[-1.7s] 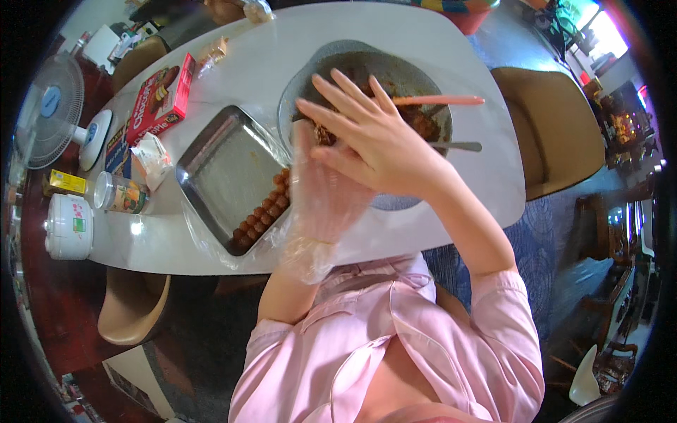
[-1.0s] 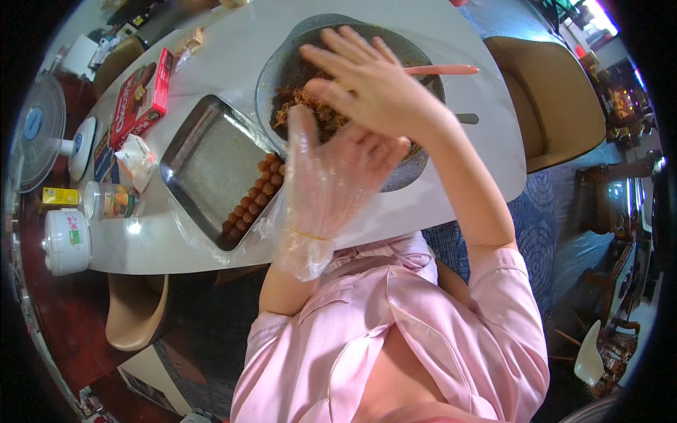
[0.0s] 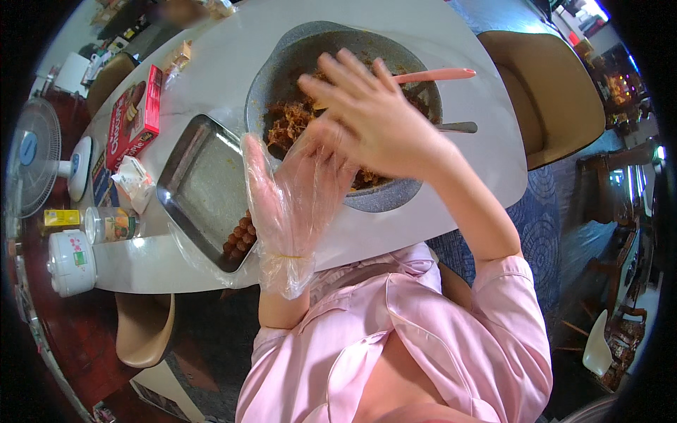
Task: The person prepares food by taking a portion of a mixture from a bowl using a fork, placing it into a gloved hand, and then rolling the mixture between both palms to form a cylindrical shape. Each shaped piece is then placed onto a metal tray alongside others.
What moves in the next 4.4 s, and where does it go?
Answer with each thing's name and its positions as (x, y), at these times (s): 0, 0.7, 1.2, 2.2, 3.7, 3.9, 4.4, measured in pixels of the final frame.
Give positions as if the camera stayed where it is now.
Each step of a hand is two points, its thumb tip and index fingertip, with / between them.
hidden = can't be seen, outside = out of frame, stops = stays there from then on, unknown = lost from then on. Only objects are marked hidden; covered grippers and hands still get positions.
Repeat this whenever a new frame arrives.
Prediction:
small ball of brown mixture: hidden (338, 123) (341, 119) hidden (208, 200) hidden hidden
left hand: (247, 138)/(329, 109) (306, 135)/(337, 116) (294, 130)/(331, 106) (242, 132)/(335, 99) (191, 193)/(212, 179) (207, 195)/(227, 163) (189, 195)/(219, 169)
right hand: (314, 132)/(307, 80) (345, 144)/(332, 124) (347, 137)/(328, 105) (303, 146)/(288, 92) (374, 205)/(389, 186) (384, 207)/(397, 188) (393, 226)/(400, 205)

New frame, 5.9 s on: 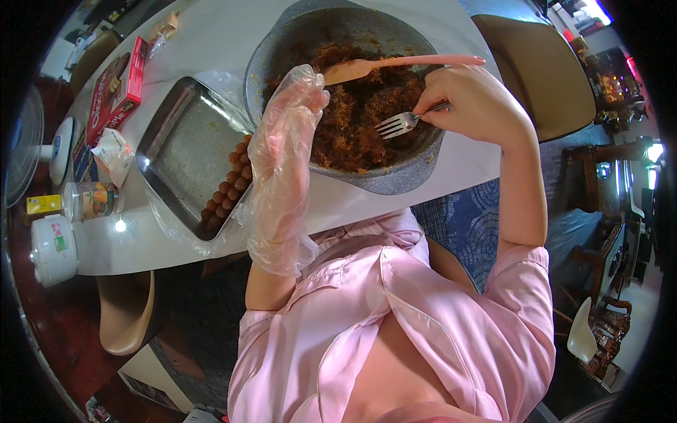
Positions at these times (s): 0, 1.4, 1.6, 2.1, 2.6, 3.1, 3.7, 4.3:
metal fork: (420, 115) (403, 105) stops
portion of orange-brown mixture: hidden (333, 86) (350, 90) (357, 103) (314, 87) (284, 86) (337, 82) (344, 87)
left hand: (297, 107)/(308, 81) (303, 71)/(330, 72) (327, 86)/(353, 85) (343, 99)/(351, 89) (288, 90)/(304, 73) (254, 90)/(281, 73) (298, 94)/(328, 78) (305, 81)/(350, 76)
right hand: (435, 113)/(425, 108) (406, 98)/(400, 85) (372, 99)/(365, 80) (371, 110)/(368, 93) (372, 107)/(372, 98) (375, 132)/(373, 110) (357, 99)/(359, 77) (359, 112)/(373, 87)

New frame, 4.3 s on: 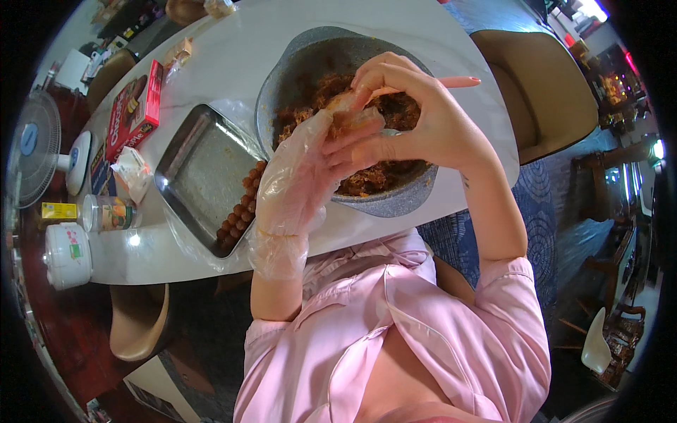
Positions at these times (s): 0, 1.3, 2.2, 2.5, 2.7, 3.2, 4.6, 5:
portion of orange-brown mixture: (344, 119) (348, 113) (367, 108) (374, 106) hidden hidden hidden hidden
left hand: (309, 115)/(351, 108) (323, 111)/(352, 99) (364, 114)/(376, 90) (355, 113)/(361, 91) (329, 111)/(359, 93) (262, 116)/(346, 83) (284, 104)/(371, 92) (276, 91)/(363, 71)
right hand: (357, 143)/(369, 119) (363, 120)/(352, 92) (343, 56)/(343, 38) (372, 31)/(338, 36) (351, 54)/(330, 41) (319, 112)/(305, 68) (341, 92)/(338, 45) (326, 131)/(309, 83)

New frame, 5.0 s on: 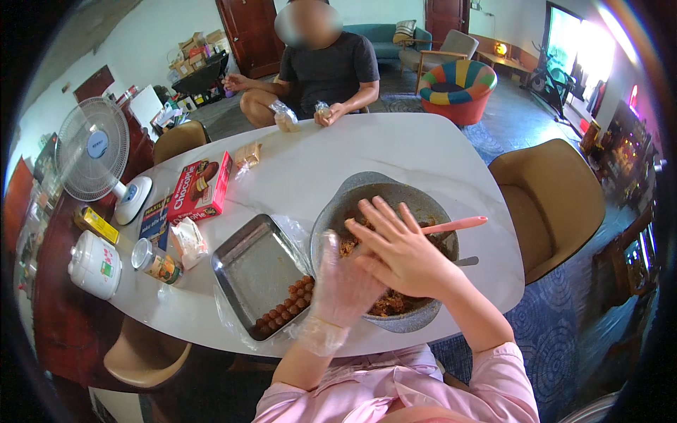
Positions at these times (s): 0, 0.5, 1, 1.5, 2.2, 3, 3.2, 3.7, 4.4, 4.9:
portion of orange-brown mixture: hidden hidden hidden hidden hidden hidden hidden hidden (367, 263) (332, 250)
left hand: (331, 228)/(394, 219) (336, 242)/(393, 238) (337, 249)/(400, 243) (308, 243)/(375, 236) (320, 249)/(387, 234) (322, 243)/(378, 232) (343, 249)/(405, 249) (332, 248)/(390, 245) (337, 268)/(364, 255) (310, 265)/(326, 243)
right hand: (362, 263)/(354, 224) (371, 237)/(371, 199) (354, 249)/(346, 209) (359, 261)/(355, 220) (350, 270)/(336, 227) (366, 246)/(364, 204) (360, 238)/(357, 197) (382, 236)/(366, 206) (384, 276)/(367, 257) (406, 284)/(404, 275)

